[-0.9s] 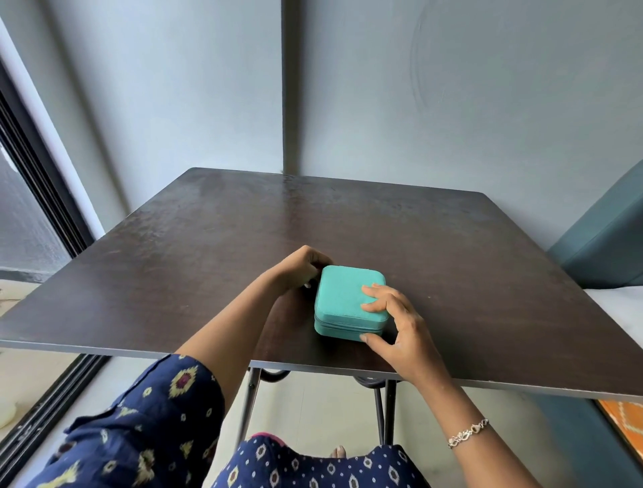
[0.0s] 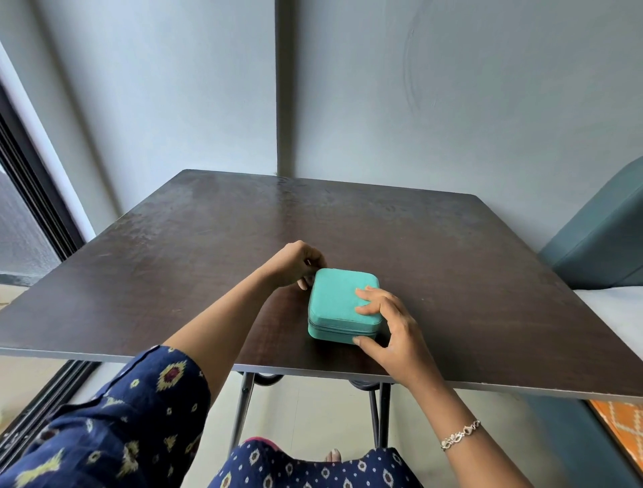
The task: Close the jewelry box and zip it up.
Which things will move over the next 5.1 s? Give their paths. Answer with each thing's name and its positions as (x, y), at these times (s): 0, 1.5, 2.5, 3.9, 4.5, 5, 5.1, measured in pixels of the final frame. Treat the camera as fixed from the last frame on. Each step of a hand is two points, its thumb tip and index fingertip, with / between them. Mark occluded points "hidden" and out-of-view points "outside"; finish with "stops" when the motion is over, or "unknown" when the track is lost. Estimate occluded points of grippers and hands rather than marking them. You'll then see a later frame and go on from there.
left hand: (309, 271)/(322, 275) (296, 326)/(306, 324) (291, 327)/(330, 296) (297, 328)/(330, 300) (302, 332)/(337, 295) (305, 331)/(345, 297) (304, 331)/(344, 299)
right hand: (352, 335)/(358, 310) (353, 336)/(359, 315) (321, 346)/(330, 354) (370, 348)/(374, 362) (388, 342)/(391, 355) (391, 333)/(398, 347) (393, 331)/(400, 346)

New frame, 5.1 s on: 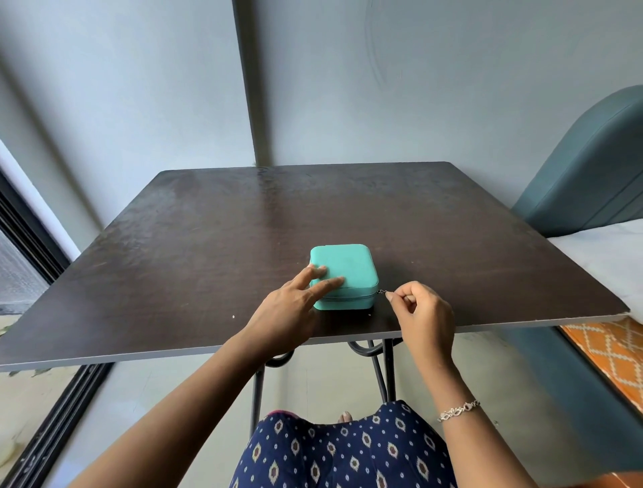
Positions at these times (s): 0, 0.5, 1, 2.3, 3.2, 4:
turquoise zippered jewelry box: (344, 276) (343, 275) (344, 276) (343, 275) (344, 274) (327, 221)
left hand: (309, 305)/(343, 270) (312, 304)/(344, 271) (312, 304)/(344, 271) (324, 293)/(344, 277) (327, 245)/(340, 264) (307, 198)/(323, 210)
right hand: (390, 293)/(398, 305) (383, 253)/(389, 259) (375, 246)/(382, 248) (364, 247)/(364, 248) (373, 253)/(362, 254) (345, 187)/(339, 203)

